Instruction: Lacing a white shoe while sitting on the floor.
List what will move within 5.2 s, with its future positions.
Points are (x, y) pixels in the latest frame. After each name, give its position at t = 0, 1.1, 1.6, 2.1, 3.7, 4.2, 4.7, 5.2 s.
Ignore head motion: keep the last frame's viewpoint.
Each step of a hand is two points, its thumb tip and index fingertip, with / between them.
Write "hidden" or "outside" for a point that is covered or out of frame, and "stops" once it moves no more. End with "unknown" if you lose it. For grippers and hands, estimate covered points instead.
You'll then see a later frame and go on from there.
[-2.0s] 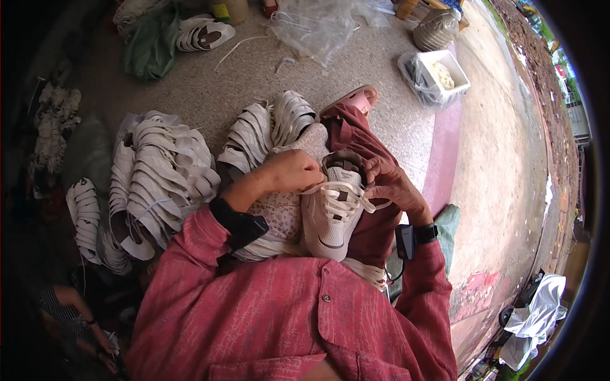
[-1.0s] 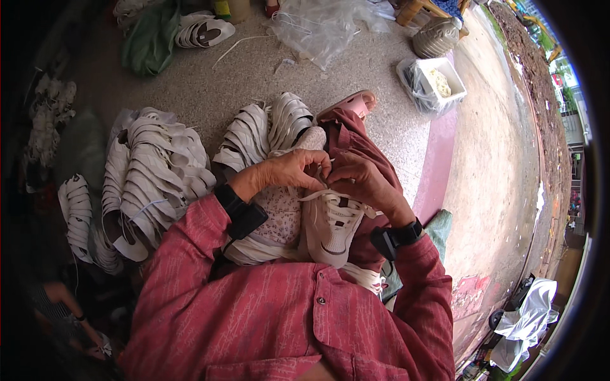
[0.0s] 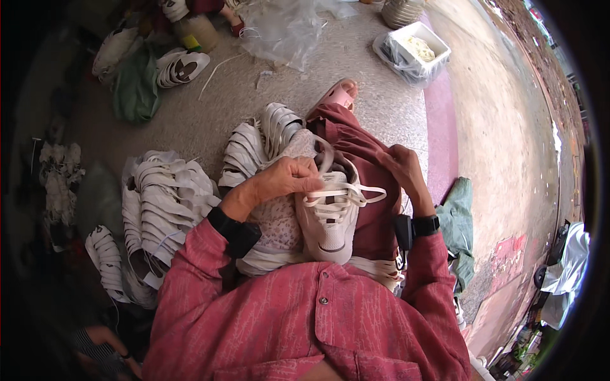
white shoelace: (338, 197) (333, 183) (330, 199) (332, 201) (332, 202) (331, 202) (334, 201) (328, 205)
left hand: (318, 190)/(313, 190) (301, 118)/(298, 119) (314, 178)/(314, 176) (338, 177)/(346, 171) (347, 181)/(346, 173) (345, 173)/(346, 169) (311, 208)/(309, 192) (307, 217)/(302, 201)
right hand: (380, 153)/(384, 157) (365, 191)/(359, 177) (368, 186)/(364, 181) (359, 193)/(358, 186) (361, 196)/(362, 185) (359, 206)/(364, 196) (364, 208)/(363, 197) (344, 211)/(358, 197)

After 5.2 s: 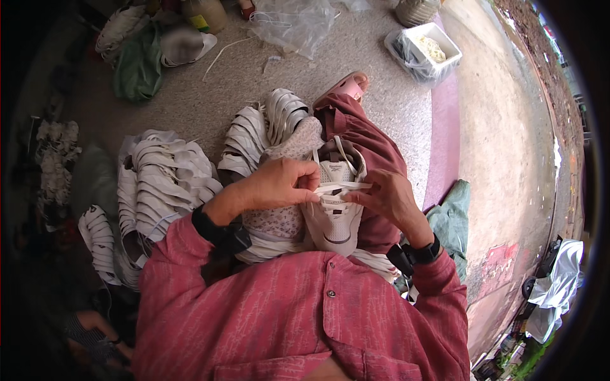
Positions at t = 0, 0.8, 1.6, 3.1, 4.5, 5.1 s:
white shoe upper: (335, 203) (335, 201) (332, 201) (412, 149) (352, 216) hidden
white shoelace: (335, 192) (336, 194) (336, 200) (429, 155) (350, 218) hidden
white shoe upper: hidden hidden hidden (250, 154) (303, 204) (326, 194)
left hand: (313, 203)/(310, 186) (313, 217)/(308, 203) (310, 229)/(317, 204) (207, 130)/(207, 122) (316, 146)/(327, 133) (331, 146)/(335, 137)
right hand: (350, 200)/(364, 187) (352, 201)/(365, 190) (378, 215)/(369, 203) (429, 168)/(417, 149) (350, 179)/(345, 161) (341, 167)/(330, 150)

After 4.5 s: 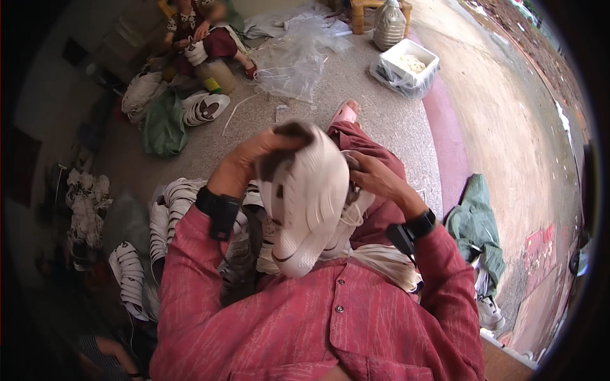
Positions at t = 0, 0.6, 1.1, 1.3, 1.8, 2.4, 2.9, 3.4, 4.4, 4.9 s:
white shoe upper: (305, 198) (330, 197) (334, 206) (335, 206) (333, 214) (338, 204) stops
white shoelace: hidden hidden hidden hidden hidden hidden (381, 241) (392, 245) (371, 227) (323, 212)
left hand: (301, 141)/(311, 134) (323, 151)/(327, 145) (333, 154)/(333, 153) (334, 149)/(332, 143) (328, 170)/(329, 155) (329, 162)/(329, 150) (329, 164)/(328, 149) (328, 163)/(328, 149) (273, 254)/(280, 275) (148, 224)/(152, 217)
right hand: (343, 173)/(337, 162) (337, 169)/(327, 159) (335, 145)/(335, 138) (337, 149)/(336, 140) (341, 169)/(339, 154) (377, 258)/(379, 254) (406, 234)/(406, 232) (396, 259)/(393, 255) (478, 188)/(463, 178) (508, 188)/(502, 193)

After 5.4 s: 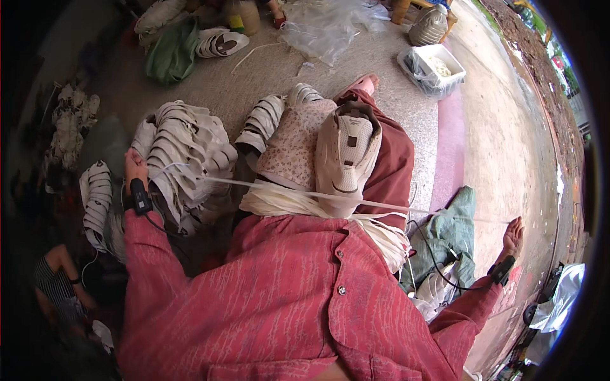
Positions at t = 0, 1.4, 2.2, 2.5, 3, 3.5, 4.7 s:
white shoelace: (334, 198) (345, 169) (344, 169) (347, 167) (338, 166) (339, 164) (324, 159)
left hand: (129, 149)/(130, 151) (340, 169)/(340, 163) (339, 168)/(338, 163) (341, 166)/(340, 162) (330, 166)/(333, 161) (330, 165)/(332, 158) (185, 131)/(186, 131)
right hand: (522, 226)/(521, 218) (355, 174)/(358, 171) (354, 174)/(358, 172) (355, 172)/(359, 170) (341, 172)/(346, 167) (346, 173)/(350, 164) (366, 185)/(365, 181)

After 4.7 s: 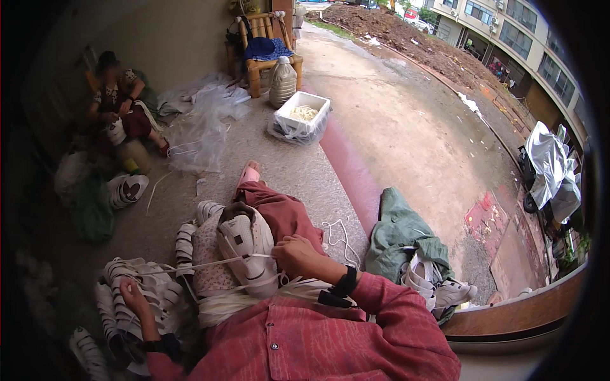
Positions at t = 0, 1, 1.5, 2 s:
left hand: (131, 281)/(131, 281) (104, 312)/(103, 307) (77, 320)/(74, 314) (241, 255)/(240, 249)
right hand: (281, 259)/(279, 257) (439, 204)/(431, 196) (415, 209)/(412, 205) (274, 254)/(274, 253)

